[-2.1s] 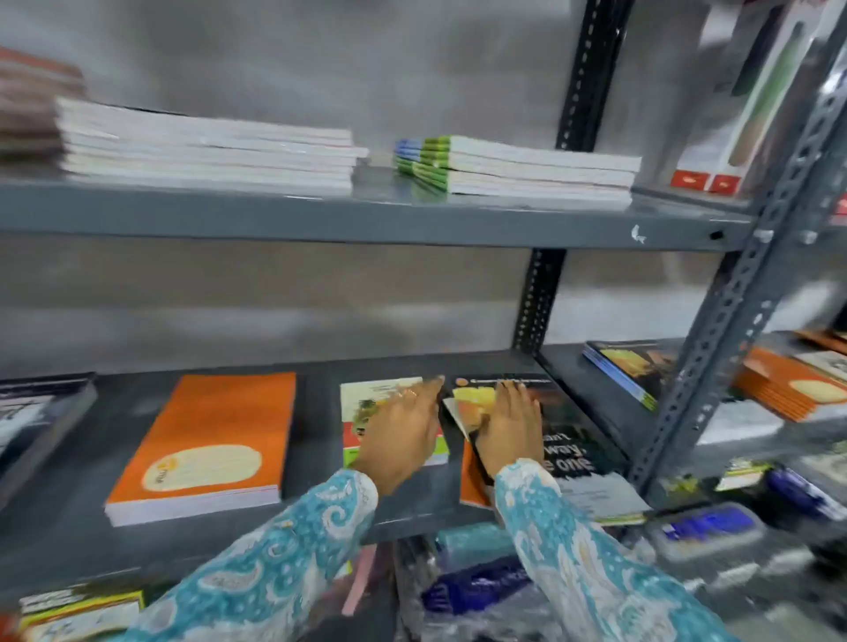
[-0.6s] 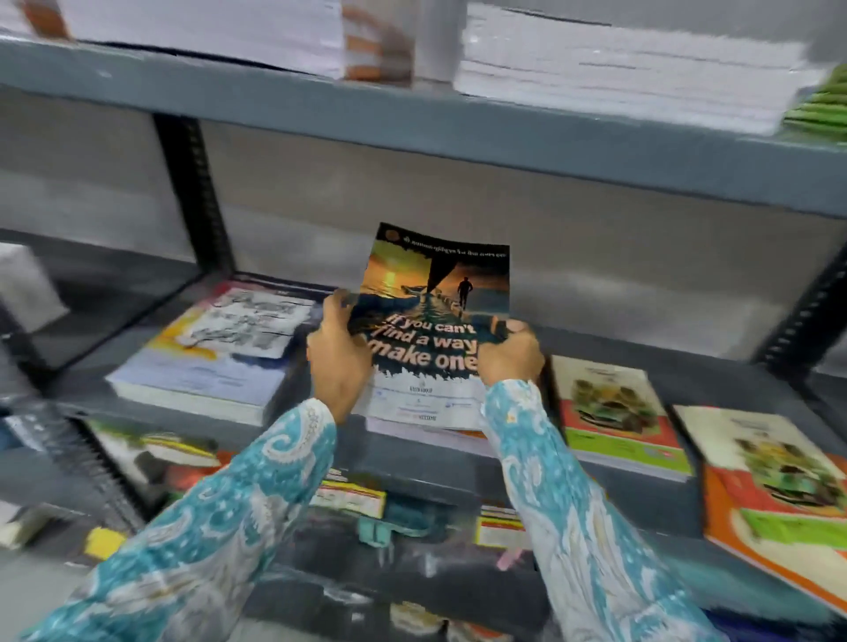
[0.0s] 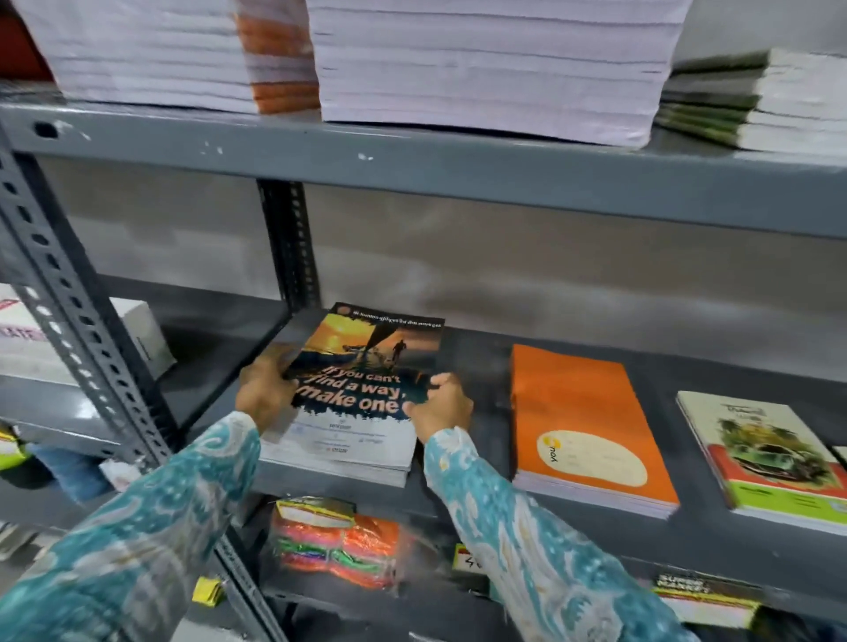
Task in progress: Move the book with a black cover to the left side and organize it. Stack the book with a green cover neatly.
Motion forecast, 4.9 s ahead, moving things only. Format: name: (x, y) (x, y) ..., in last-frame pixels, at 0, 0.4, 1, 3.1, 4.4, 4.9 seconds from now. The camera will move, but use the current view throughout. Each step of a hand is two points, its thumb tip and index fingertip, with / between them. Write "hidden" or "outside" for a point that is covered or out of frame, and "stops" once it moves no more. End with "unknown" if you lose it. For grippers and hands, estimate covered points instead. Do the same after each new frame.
black-cover book with sunset picture and quote: (360, 384) (360, 387) (475, 357) stops
green-cover notebook with car picture: outside outside outside outside (808, 456) (792, 451)
left hand: (292, 385)/(293, 355) (331, 391)/(327, 353) (790, 436)/(787, 405) outside (832, 466)/(810, 418) outside
right hand: (409, 407)/(431, 388) (447, 392)/(456, 378) outside outside outside unknown

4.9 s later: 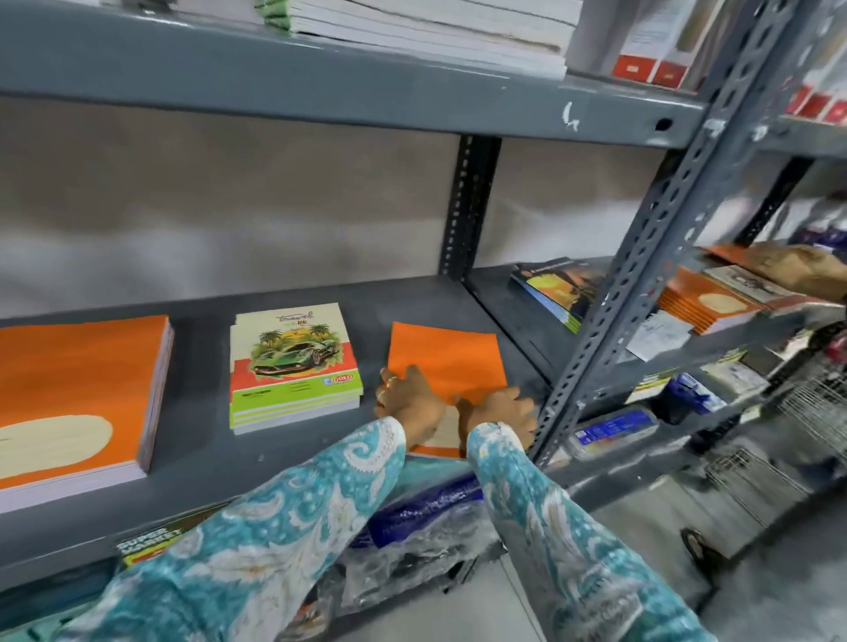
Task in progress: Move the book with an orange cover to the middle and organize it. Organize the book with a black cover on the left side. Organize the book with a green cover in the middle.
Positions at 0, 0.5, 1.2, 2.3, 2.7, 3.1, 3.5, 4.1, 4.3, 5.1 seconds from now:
orange-cover notebook: (446, 381) (375, 335) (44, 391) (57, 393) (34, 398) (43, 399) stops
left hand: (431, 404)/(411, 369) (300, 350)/(310, 314) outside outside/(3, 460) outside outside outside outside outside (233, 376)/(239, 375)

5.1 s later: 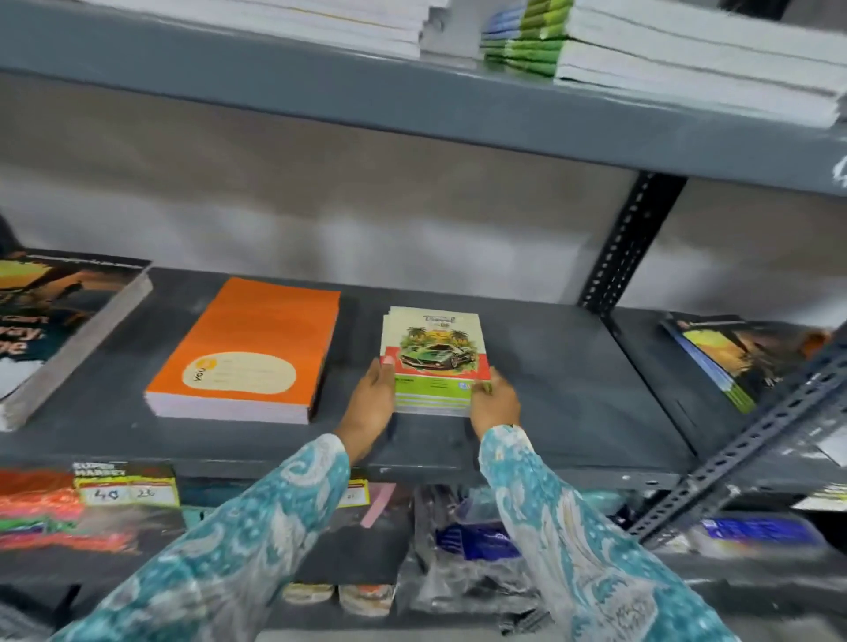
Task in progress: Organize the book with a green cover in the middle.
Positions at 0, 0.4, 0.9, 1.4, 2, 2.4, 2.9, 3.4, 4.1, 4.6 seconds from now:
left hand: (390, 360)/(390, 360) (386, 359)/(406, 367) (388, 363)/(412, 367) (422, 402)/(415, 364) (400, 421)/(410, 381) (418, 403)/(386, 347) (408, 398)/(380, 355) (416, 404)/(394, 361) (418, 407)/(419, 393) (403, 406)/(419, 386)
right hand: (479, 389)/(486, 370) (479, 384)/(486, 366) (479, 385)/(488, 367) (441, 405)/(454, 377) (447, 426)/(447, 392) (449, 405)/(485, 365) (457, 402)/(487, 370) (452, 404)/(480, 364) (452, 423)/(438, 397) (458, 432)/(445, 397)

